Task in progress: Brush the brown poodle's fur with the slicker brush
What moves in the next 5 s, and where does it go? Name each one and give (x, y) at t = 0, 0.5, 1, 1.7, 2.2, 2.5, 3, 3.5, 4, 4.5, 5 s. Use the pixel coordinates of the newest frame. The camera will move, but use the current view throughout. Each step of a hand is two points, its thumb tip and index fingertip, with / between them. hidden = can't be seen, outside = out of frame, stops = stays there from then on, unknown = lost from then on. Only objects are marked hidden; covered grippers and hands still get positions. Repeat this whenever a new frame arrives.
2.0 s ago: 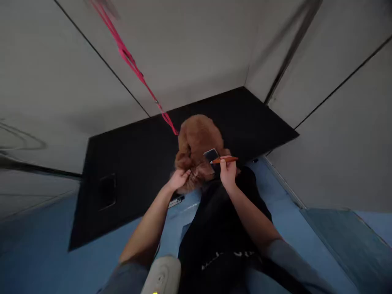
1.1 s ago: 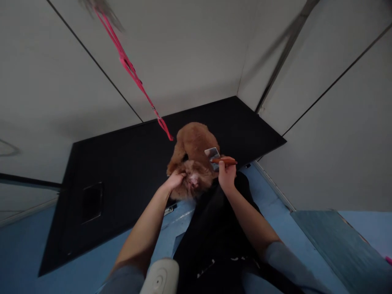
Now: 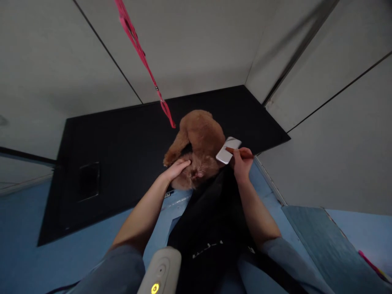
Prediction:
slicker brush with orange handle: (232, 151) (198, 209) (192, 192) (195, 214) (206, 211) (204, 194) (204, 224) (202, 191) (201, 218) (196, 188) (185, 189)
left hand: (192, 162)/(192, 168) (190, 162)/(188, 163) (190, 159)/(185, 164) (188, 160)/(183, 166) (195, 178)/(193, 185) (198, 178)/(198, 178) (197, 181)/(200, 181) (195, 180)/(198, 179) (196, 179)/(198, 179) (186, 184)/(188, 186) (171, 164)/(171, 164)
right hand: (231, 154)/(232, 155) (195, 217)/(194, 221) (196, 207)/(191, 208) (197, 221)/(193, 225) (206, 224)/(203, 228) (204, 211)/(199, 213) (205, 222)/(200, 226) (203, 213)/(198, 215) (205, 218)/(200, 222) (201, 206)/(200, 208) (192, 207)/(186, 206)

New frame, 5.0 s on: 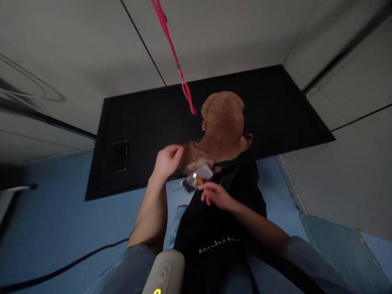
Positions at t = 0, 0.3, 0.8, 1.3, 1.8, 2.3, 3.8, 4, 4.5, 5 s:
slicker brush with orange handle: (198, 179) (195, 190) (197, 213) (203, 179) (198, 187) (200, 210) (212, 178) (221, 163) (209, 184) (201, 177)
brown poodle: (220, 131) (220, 135) (221, 137) (222, 133) (220, 136) stops
left hand: (188, 152)/(188, 152) (214, 152)/(212, 150) (210, 150)/(203, 155) (207, 147)/(202, 157) (207, 149)/(202, 158) (206, 149)/(205, 158) (217, 152)/(213, 151) (217, 151)/(213, 152) (214, 151)/(212, 150) (205, 156)/(199, 160)
right hand: (204, 197)/(198, 195) (201, 205)/(194, 202) (200, 214)/(194, 214) (201, 204)/(195, 200) (198, 208)/(193, 205) (200, 215)/(194, 213) (204, 194)/(203, 191) (206, 190)/(204, 188) (209, 196)/(207, 197) (199, 204)/(195, 204)

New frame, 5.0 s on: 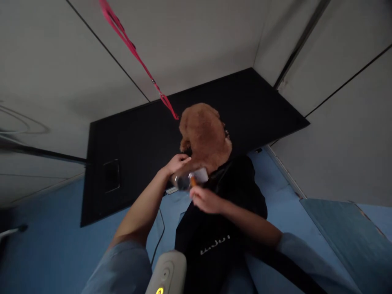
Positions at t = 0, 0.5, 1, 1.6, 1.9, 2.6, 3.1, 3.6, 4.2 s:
slicker brush with orange handle: (192, 180) (208, 206) (214, 186) (256, 189) (254, 175) (241, 166) (231, 167) (230, 168) (252, 173)
brown poodle: (204, 140) (208, 147) (211, 140) (217, 143) (216, 144) (208, 140) (206, 137) (208, 136) (209, 138)
left hand: (193, 159)/(188, 164) (204, 163)/(198, 174) (210, 160)/(206, 171) (228, 175)/(221, 175) (225, 175)/(220, 177) (227, 190)/(225, 188) (230, 194)/(233, 190) (230, 193)/(234, 191) (227, 176)/(222, 175)
right hand: (194, 206)/(190, 206) (206, 220)/(202, 220) (219, 211)/(214, 212) (251, 200)/(253, 193) (257, 176)/(255, 174) (243, 163)/(243, 159) (234, 165)/(232, 162) (238, 165)/(238, 162) (256, 173)/(257, 170)

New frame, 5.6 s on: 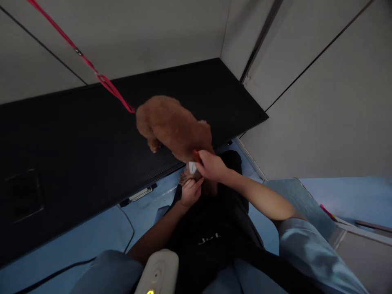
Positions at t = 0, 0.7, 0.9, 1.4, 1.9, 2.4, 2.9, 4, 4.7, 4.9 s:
slicker brush with orange handle: (194, 165) (196, 150) (202, 150) (206, 160) (198, 167) (197, 167) (193, 157) (193, 159) (215, 158) (220, 168)
left hand: (199, 184)/(205, 179) (197, 183)/(203, 178) (197, 183)/(203, 177) (196, 183)/(202, 177) (198, 184)/(203, 179) (197, 182)/(201, 177) (196, 185)/(203, 178) (196, 185)/(202, 180) (193, 181)/(192, 174) (193, 179)/(194, 172)
right hand: (197, 161)/(196, 157) (199, 158)/(198, 154) (202, 157)/(201, 153) (210, 159)/(210, 154) (200, 159)/(200, 156) (202, 157)/(201, 154) (200, 156)/(198, 153) (199, 159)/(197, 156) (218, 159)/(220, 155) (225, 164)/(226, 161)

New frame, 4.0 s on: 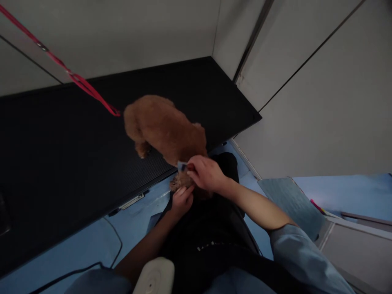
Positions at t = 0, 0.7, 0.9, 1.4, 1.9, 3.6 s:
slicker brush with orange handle: (184, 167) (208, 163) (214, 174) (226, 186) (206, 160) (194, 198)
left hand: (189, 192)/(196, 186) (186, 187)/(185, 181) (186, 185)/(187, 178) (190, 177)/(185, 178) (183, 162)/(182, 173) (192, 169)/(184, 173)
right hand: (191, 166)/(189, 163) (212, 164)/(213, 160) (219, 170)/(220, 166) (231, 178)/(231, 178) (218, 159)/(219, 158) (193, 222)/(190, 217)

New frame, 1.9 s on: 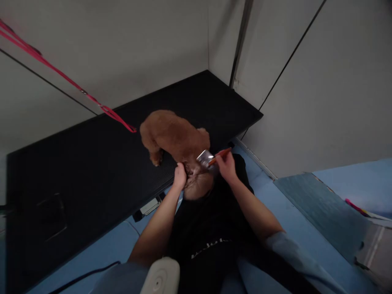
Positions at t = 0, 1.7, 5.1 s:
slicker brush with orange handle: (209, 159) (202, 195) (195, 215)
left hand: (190, 163)/(190, 173) (199, 169)/(192, 173) (195, 166)/(189, 175)
right hand: (219, 157)/(221, 156) (202, 217)/(200, 212) (199, 231)/(200, 229)

